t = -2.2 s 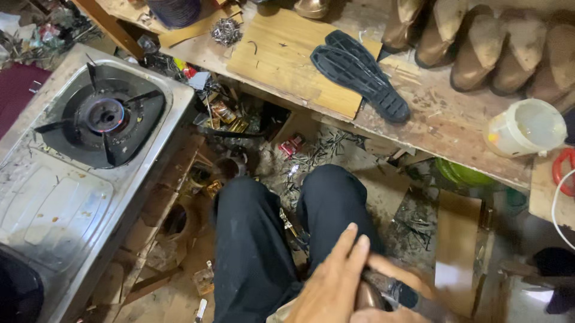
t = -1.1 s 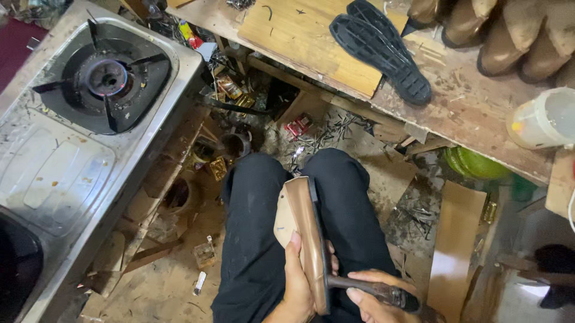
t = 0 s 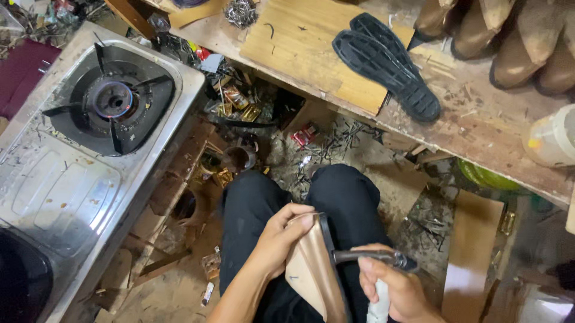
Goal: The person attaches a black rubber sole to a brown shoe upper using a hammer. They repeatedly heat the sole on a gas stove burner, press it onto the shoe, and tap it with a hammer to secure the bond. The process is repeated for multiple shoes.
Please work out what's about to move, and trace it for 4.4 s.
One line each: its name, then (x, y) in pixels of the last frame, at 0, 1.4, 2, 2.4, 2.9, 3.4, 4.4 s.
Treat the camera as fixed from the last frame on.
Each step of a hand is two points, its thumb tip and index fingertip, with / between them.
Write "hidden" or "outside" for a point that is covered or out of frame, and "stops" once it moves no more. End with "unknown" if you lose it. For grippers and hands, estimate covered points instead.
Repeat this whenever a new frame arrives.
hammer with white wrapped handle: (379, 280) (391, 212) (418, 316) (430, 319) (404, 317) (415, 304) (391, 271)
brown shoe on a last: (314, 269) (319, 211) (319, 308) outside (333, 303) (309, 265) (313, 249)
left hand: (308, 217)/(312, 212) (325, 190)/(324, 184) (330, 312)/(322, 293) outside (253, 301)/(272, 299) (298, 264)/(323, 257) (317, 266)/(316, 242)
right hand: (365, 264)/(356, 257) (369, 206)/(359, 202) outside/(377, 296) outside/(383, 294) outside/(367, 277) (391, 303)/(381, 277) (361, 267)/(360, 268)

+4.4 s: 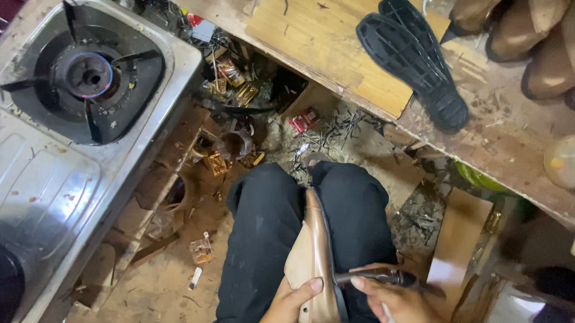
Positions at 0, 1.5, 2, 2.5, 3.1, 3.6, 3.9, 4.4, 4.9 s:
hammer with white wrapped handle: (388, 287) outside (379, 282) outside (437, 270) outside outside outside (559, 226)
brown shoe on a last: (313, 262) (327, 239) (330, 244) (351, 242) (353, 239) (353, 240) (351, 242) (352, 242) (354, 269)
left hand: (318, 282)/(315, 252) (283, 242)/(286, 223) (295, 255)/(285, 227) (317, 249)/(325, 209) (320, 253)/(332, 205) (320, 248)/(329, 206) (316, 246)/(326, 209) (315, 247)/(325, 209) (363, 316)/(337, 228)
right hand: (359, 281)/(357, 280) outside/(385, 297) (365, 280)/(368, 262) outside/(410, 311) (422, 275)/(423, 256) (403, 293)/(398, 264) (411, 283)/(375, 260) (430, 281)/(413, 266) (515, 227)/(543, 210)

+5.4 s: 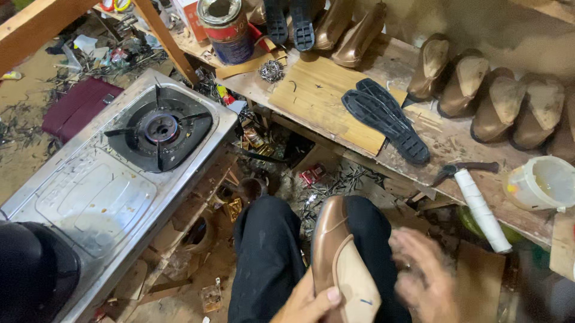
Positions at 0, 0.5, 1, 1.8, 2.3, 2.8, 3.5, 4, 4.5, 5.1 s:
brown shoe on a last: (341, 265) (347, 289) (342, 292) (333, 283) (414, 91) (402, 48) stops
brown shoe on a last: (359, 38) (359, 38) (359, 38) (359, 38) (359, 38) (359, 38) (350, 31) (357, 55) (282, 228) (156, 52)
left hand: (338, 292)/(341, 250) (326, 292)/(319, 235) (298, 257)/(333, 245) (296, 232)/(315, 229) (289, 216)/(286, 204) (281, 193)/(277, 191) (285, 192)/(281, 188) (285, 192)/(277, 188) (282, 245)/(281, 230) (160, 78)/(139, 81)
right hand: (392, 263)/(402, 234) (386, 283)/(371, 263) (350, 281)/(350, 255) (344, 288)/(346, 251) (403, 107)/(422, 73) (380, 27)/(417, 2) (329, 26)/(360, 2) (362, 61)/(372, 36) (310, 257)/(312, 221) (322, 266)/(319, 247)

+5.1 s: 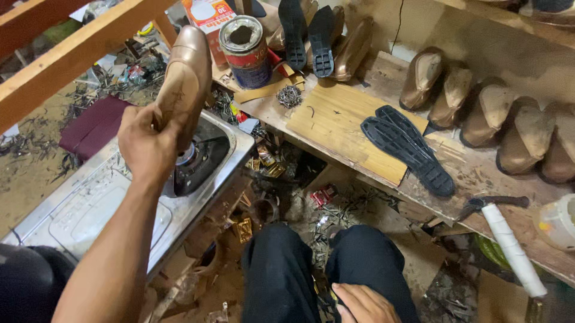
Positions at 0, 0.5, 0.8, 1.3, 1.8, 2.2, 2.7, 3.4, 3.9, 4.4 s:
brown shoe on a last: (182, 88) (139, 164) (123, 191) (183, 104) (329, 303) (330, 314) (295, 291) hidden hidden hidden
black rubber sole: (408, 154) (408, 154) (408, 154) (408, 154) (408, 154) (404, 136) (268, 218) (178, 138) (144, 146) (161, 147)
left hand: (186, 113)/(165, 116) (143, 166)/(123, 168) (118, 197)/(93, 202) (180, 121)/(164, 108) (291, 304)/(288, 289) (308, 301)/(312, 276) (263, 226)/(278, 224) (169, 162)/(147, 138) (128, 166)/(120, 160) (152, 162)/(148, 142)
right hand: (342, 307)/(339, 285) (340, 302)/(336, 286) (342, 303)/(337, 286) (343, 306)/(339, 289) (413, 196)/(421, 177) (424, 160)/(413, 144) (284, 236)/(284, 212) (197, 138)/(202, 135) (197, 120)/(191, 109) (176, 153)/(174, 142)

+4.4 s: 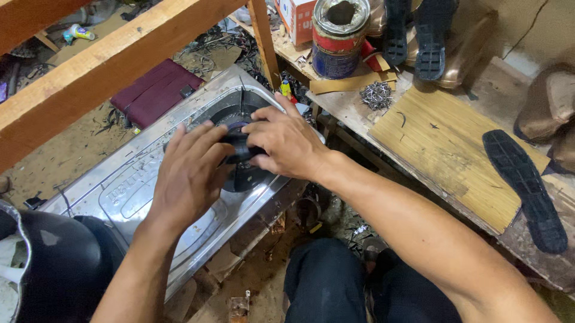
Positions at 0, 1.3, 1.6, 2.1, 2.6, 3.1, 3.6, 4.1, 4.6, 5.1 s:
black rubber sole: (234, 146) outside outside outside outside outside outside outside outside outside
left hand: (228, 170)/(229, 147) outside/(385, 321) outside outside outside outside outside outside outside outside
right hand: (254, 161)/(254, 148) outside/(527, 296) outside outside outside outside outside outside outside outside

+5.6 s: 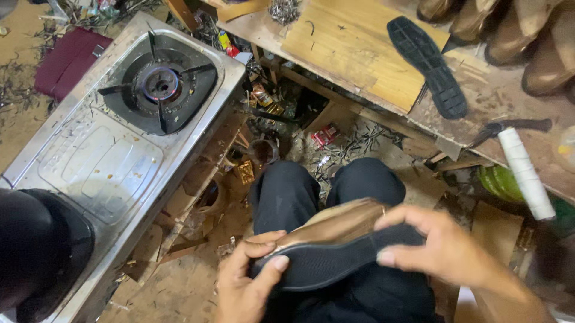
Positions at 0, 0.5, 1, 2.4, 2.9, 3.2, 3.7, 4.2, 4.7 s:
brown shoe on a last: (331, 229) (334, 223) (338, 218) (346, 231) (335, 258) (332, 268) (326, 273) (329, 279) (325, 280)
black rubber sole: (337, 258) (344, 250) (347, 238) (356, 257) (337, 273) (334, 281) (324, 287) (318, 292) (314, 301)
left hand: (282, 261)/(274, 253) (320, 267)/(317, 245) (339, 214)/(330, 200) (348, 246)/(336, 221) (343, 275)/(330, 252) (335, 292)/(334, 260) (324, 290)/(320, 267) (328, 299)/(324, 276) (317, 308)/(311, 285)
right hand: (384, 258)/(377, 233) (356, 227)/(355, 210) (355, 226)/(358, 211) (366, 259)/(373, 240) (347, 281)/(358, 268) (345, 295)/(355, 278) (333, 302)/(349, 281) (335, 300)/(347, 291) (336, 301)/(347, 297)

